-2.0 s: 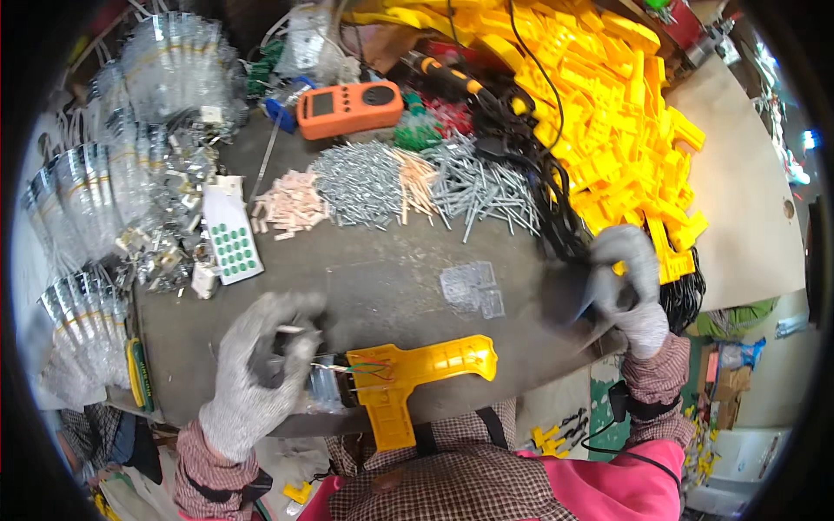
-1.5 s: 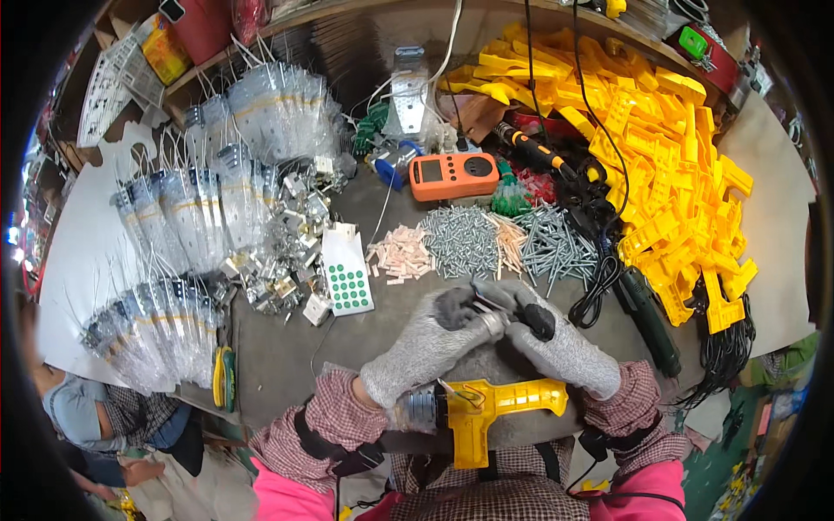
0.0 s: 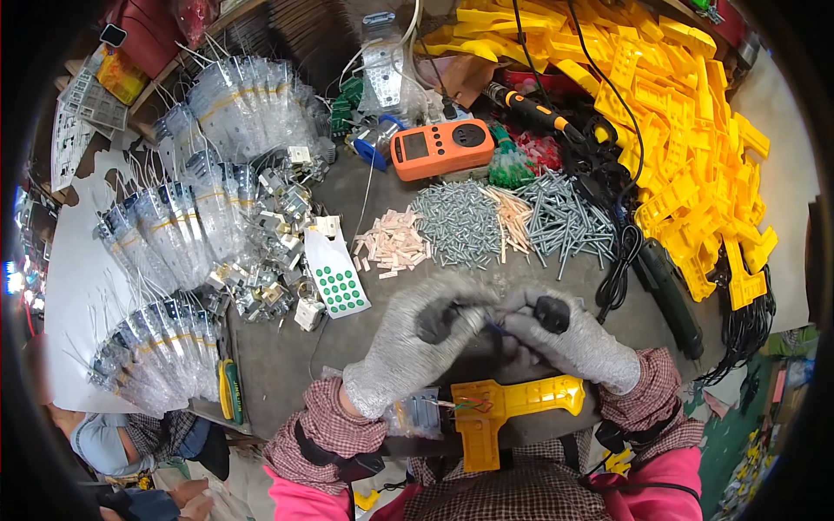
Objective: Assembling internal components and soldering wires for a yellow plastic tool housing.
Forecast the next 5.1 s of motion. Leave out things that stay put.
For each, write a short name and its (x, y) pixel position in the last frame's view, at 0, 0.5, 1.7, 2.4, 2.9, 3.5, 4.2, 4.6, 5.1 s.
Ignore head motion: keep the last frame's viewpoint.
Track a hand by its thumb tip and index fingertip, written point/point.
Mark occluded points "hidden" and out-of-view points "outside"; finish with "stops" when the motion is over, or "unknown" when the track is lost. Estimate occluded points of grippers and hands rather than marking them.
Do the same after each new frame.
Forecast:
bundled black power cord: (618, 274) (613, 277) (618, 272) (617, 272) (611, 272) (618, 272) (618, 283) (600, 318) (600, 313)
left hand: (483, 317)/(490, 296) (489, 327)/(492, 309) (490, 336)/(491, 316) (495, 334)/(503, 315) (478, 326)/(485, 305) (457, 293)/(461, 274) (366, 497)/(369, 480) (446, 350)/(432, 347) (442, 392)/(417, 380)
right hand: (509, 322)/(495, 321) (494, 330)/(492, 347) (511, 331)/(512, 342) (527, 329)/(507, 263) (520, 326)/(498, 285) (512, 327)/(502, 317) (522, 319)/(505, 318) (486, 395)/(476, 389) (491, 385)/(475, 381)

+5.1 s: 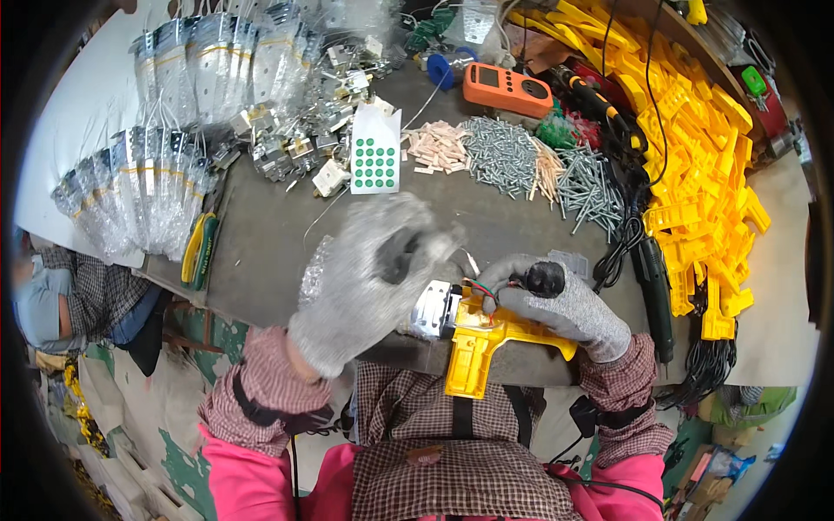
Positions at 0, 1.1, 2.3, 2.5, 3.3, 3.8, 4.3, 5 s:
left hand: (463, 279)/(438, 262) (466, 292)/(473, 278) (477, 300)/(479, 260) (479, 298)/(480, 265) (487, 313)/(494, 277) (496, 308)/(498, 243) (487, 316)/(493, 238) (475, 294)/(494, 222)
right hand: (500, 299)/(481, 294) (479, 298)/(481, 304) (501, 281)/(497, 283) (498, 292)/(494, 290) (499, 299)/(496, 292) (506, 315)/(503, 312) (501, 316)/(499, 282) (511, 307)/(504, 279)

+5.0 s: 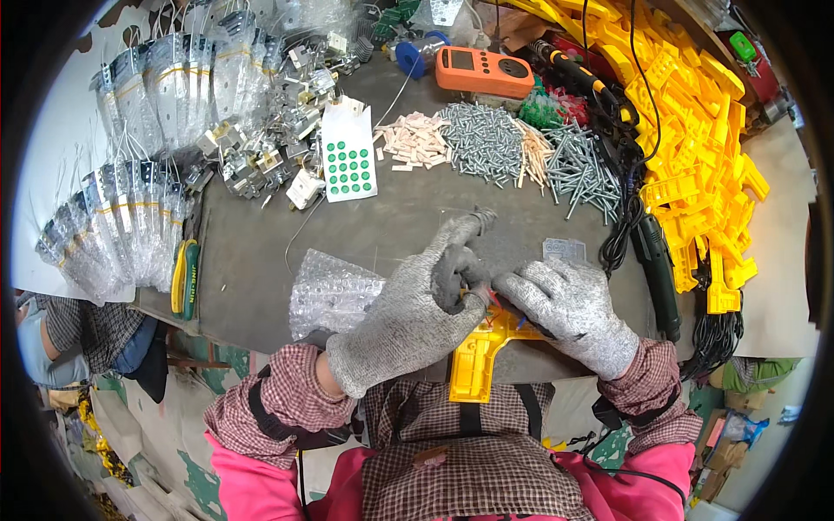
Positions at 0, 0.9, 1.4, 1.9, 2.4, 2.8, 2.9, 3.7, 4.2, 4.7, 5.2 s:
yellow tool housing with bubble-wrapped blade: (482, 333) (487, 330) (490, 332) (499, 324) (488, 335) (488, 337) (488, 337) (485, 332) (483, 334) (481, 336) (482, 322)
bundled black power cord: (619, 237) (625, 238) (649, 242) (665, 245) (667, 254) (667, 254) (667, 254) (670, 255) (672, 256) (665, 256) (657, 235)
left hand: (472, 295)/(487, 217) (475, 303)/(499, 223) (492, 307)/(496, 257) (479, 304)/(474, 247) (484, 294)/(472, 270) (442, 323)/(472, 286) (459, 319)/(465, 285) (481, 300)/(458, 297) (487, 303)/(469, 294) (466, 284)/(461, 316) (411, 186)/(403, 178)
right hand: (511, 304)/(502, 276) (508, 303)/(499, 279) (519, 300)/(518, 280) (538, 268)/(522, 255) (499, 303)/(488, 296) stops

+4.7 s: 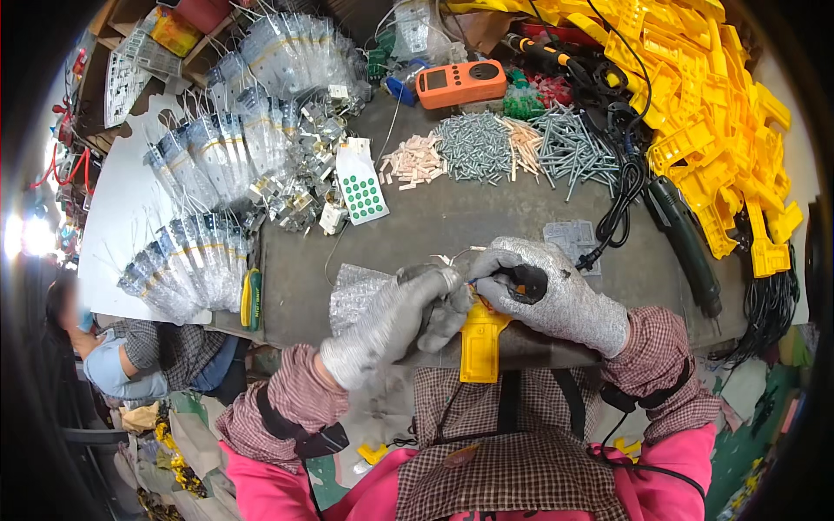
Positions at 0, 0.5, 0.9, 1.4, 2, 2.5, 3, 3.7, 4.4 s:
metal and white ceramic thermostat switch: (332, 218) (332, 218) (332, 218) (332, 218) (332, 218) (332, 218) (332, 218) (336, 213) (450, 378)
small pale pink insulating sleeve: hidden hidden hidden (448, 270) (457, 272) (472, 268) (485, 265) hidden hidden
left hand: (453, 275)/(455, 304) (414, 201)/(408, 196) (396, 198)/(394, 188) (446, 290)/(447, 275) (449, 290)/(449, 270) (477, 295)/(480, 272) (454, 259)/(446, 252) (345, 208)/(326, 189) (452, 374)/(457, 340)
right hand: (484, 289)/(479, 279) (487, 290)/(484, 281) (493, 277)/(488, 269) (484, 287)/(479, 284) (486, 290)/(481, 285) (497, 287)/(477, 260) (496, 279)/(498, 266) (502, 281)/(496, 257) (420, 393)/(415, 275)

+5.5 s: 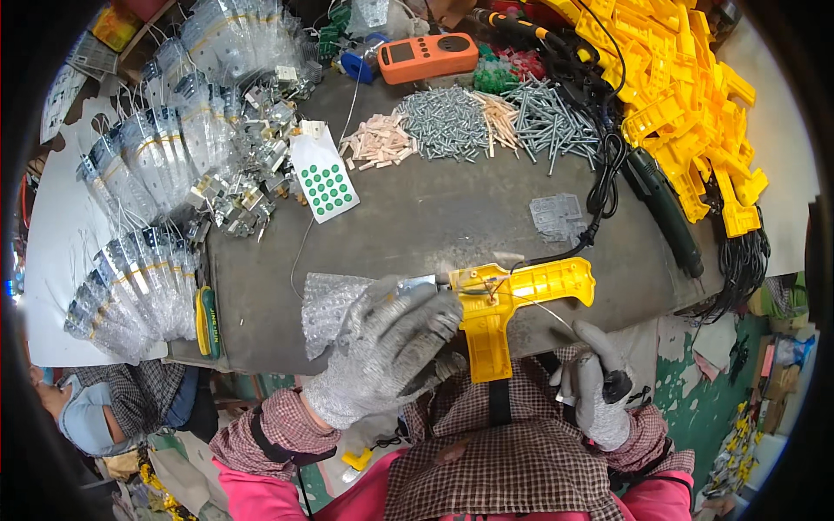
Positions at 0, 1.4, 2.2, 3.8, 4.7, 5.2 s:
yellow tool housing with bubble-wrapped blade: (487, 297) (487, 290) (487, 275) (486, 281) stops
black and orange soldering iron: (519, 27) (519, 27) (519, 27) (515, 17) (611, 247) (602, 245)
metal and white ceramic thermostat switch: (443, 352) hidden (500, 342) stops
left hand: (452, 368)/(457, 304) (429, 347)/(408, 319) (480, 366)/(502, 303) (389, 311)/(414, 270) (450, 281)/(461, 228) (454, 282)/(463, 227)
right hand: (583, 359)/(574, 325) (507, 334)/(474, 295) (520, 361)/(516, 326) (492, 26)/(493, 9) (665, 252)/(652, 227) (662, 249)/(648, 223)

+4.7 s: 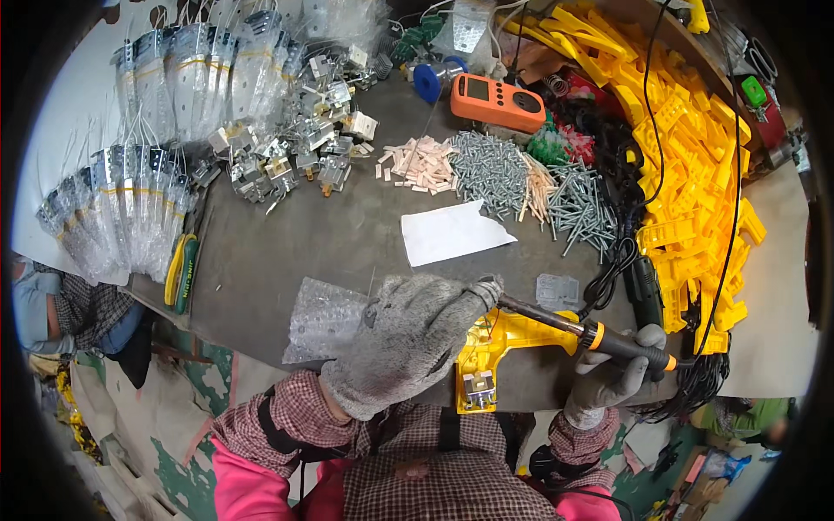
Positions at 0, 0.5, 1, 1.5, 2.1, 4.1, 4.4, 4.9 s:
black and orange soldering iron: (597, 337) (589, 333) (578, 332) stops
blue spool of solder wire: (437, 79) (436, 81) (431, 79) (431, 79) (431, 79) (418, 88) (420, 86) (425, 84)
left hand: (454, 326)/(491, 286) (455, 327)/(489, 283) (415, 322)/(435, 275) (420, 312)/(443, 268) (425, 320)/(443, 255) (441, 384)/(479, 359) (447, 379)/(490, 359) (435, 319)/(441, 302)
right hand: (644, 357)/(639, 332) (643, 355)/(636, 327) (632, 360)/(630, 328) (630, 355)/(626, 324) (641, 347)/(631, 323) (635, 306)/(609, 300) (634, 305)/(608, 298) (628, 305)/(601, 300)

